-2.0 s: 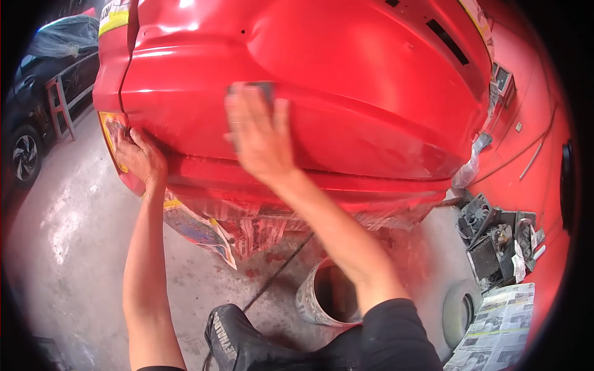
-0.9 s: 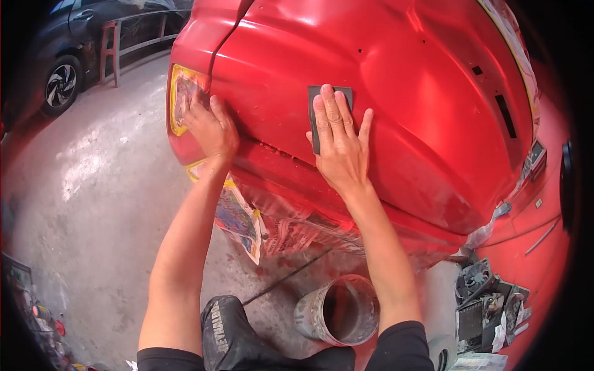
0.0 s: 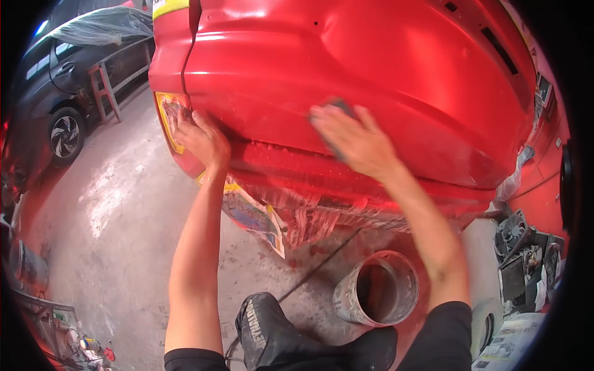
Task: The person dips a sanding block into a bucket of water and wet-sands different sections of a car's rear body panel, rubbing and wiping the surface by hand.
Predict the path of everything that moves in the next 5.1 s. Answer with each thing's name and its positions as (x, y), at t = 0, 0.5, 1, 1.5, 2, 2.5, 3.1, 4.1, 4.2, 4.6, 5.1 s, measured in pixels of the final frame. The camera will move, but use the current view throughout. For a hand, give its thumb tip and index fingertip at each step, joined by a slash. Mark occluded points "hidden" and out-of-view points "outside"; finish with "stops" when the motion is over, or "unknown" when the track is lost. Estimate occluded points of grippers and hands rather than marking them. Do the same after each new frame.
dark gray sanding block: (336, 128) (334, 141) (330, 148) (338, 148) (358, 131) (386, 127) (409, 138) (268, 131) (292, 136) (270, 134) (286, 139)
right hand: (342, 139)/(322, 117) (338, 152)/(316, 133) (334, 156)/(309, 140) (338, 153)/(315, 139) (348, 149)/(337, 120) (369, 147)/(369, 115) (391, 152)/(389, 120) (265, 149)/(242, 131) (293, 153)/(268, 137) (280, 147)/(255, 138) (294, 151)/(268, 141)

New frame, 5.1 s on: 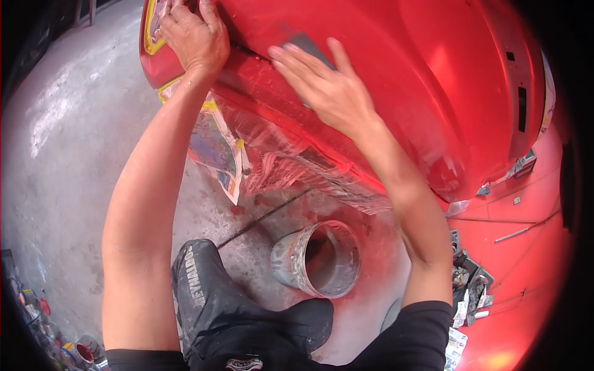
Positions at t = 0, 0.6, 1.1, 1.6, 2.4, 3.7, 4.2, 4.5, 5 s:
dark gray sanding block: (305, 69) (330, 84) (332, 80) (349, 84) (403, 91) hidden (348, 275) (338, 271) (342, 267)
left hand: (203, 1)/outside outside (210, 0)/outside outside outside (311, 259)/(305, 256) (405, 219)/(401, 211) (406, 139)/(439, 123) (321, 71)/(356, 12)
right hand: (307, 85)/(282, 62) (325, 99)/(303, 74) (326, 96)/(308, 70) (339, 100)/(323, 71) (380, 100)/(395, 72) (344, 275)/(346, 271) (341, 274)/(342, 271) stops

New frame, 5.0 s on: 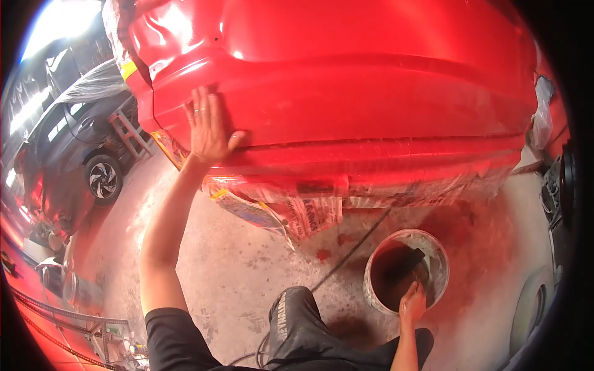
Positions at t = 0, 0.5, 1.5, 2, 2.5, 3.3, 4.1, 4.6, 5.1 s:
left hand: (250, 135)/(217, 93) (406, 141)/(430, 104) (211, 149)/(199, 121) (175, 159)/(172, 167) (181, 151)/(168, 157) (183, 153)/(171, 159) (146, 135)/(135, 135) (136, 93)/(133, 95) (135, 97)/(134, 95)
right hand: (416, 283)/(418, 281) (419, 282)/(420, 283) (417, 284)/(417, 286) (413, 284)/(415, 284) (409, 278)/(412, 271) (388, 285)/(386, 278) (388, 284)/(389, 279) (392, 278)/(399, 270) (392, 283)/(397, 274)

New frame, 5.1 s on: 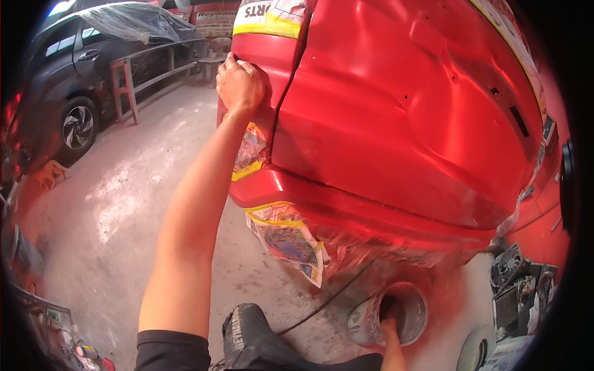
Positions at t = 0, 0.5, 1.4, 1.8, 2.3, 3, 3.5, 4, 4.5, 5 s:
dark gray sanding block: hidden hidden (387, 178) (351, 149) (370, 158) (308, 131) (293, 132) (300, 136) (311, 137) (315, 138)
right hand: (382, 322)/(384, 315) (386, 311)/(388, 304) (371, 193)/(363, 172) (340, 175)/(330, 146) (355, 180)/(353, 149) (290, 150)/(289, 119) (290, 152)/(280, 124) (304, 157)/(287, 132) (306, 161)/(296, 133) (307, 159)/(299, 126)

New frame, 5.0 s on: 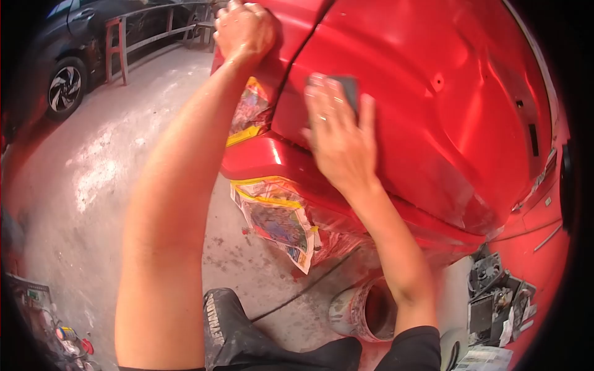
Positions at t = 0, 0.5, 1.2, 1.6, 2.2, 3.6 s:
dark gray sanding block: (332, 106) (318, 102) (312, 103) (311, 107) (398, 154) (385, 146)
right hand: (318, 129)/(316, 87) (294, 120)/(294, 78) (296, 124)/(289, 84) (298, 126)/(290, 89) (365, 165)/(375, 129) (370, 168)/(366, 137)

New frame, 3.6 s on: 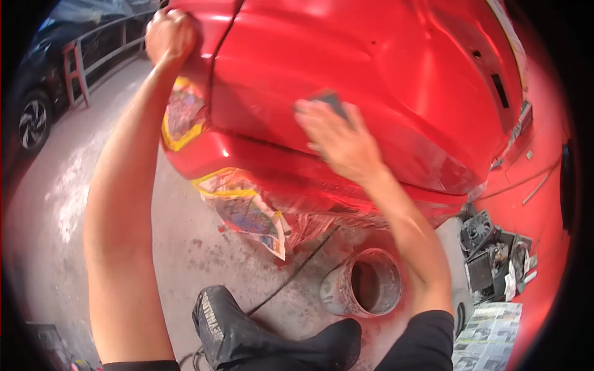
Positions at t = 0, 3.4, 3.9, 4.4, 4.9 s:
dark gray sanding block: (325, 118) hidden hidden (242, 110) (247, 102)

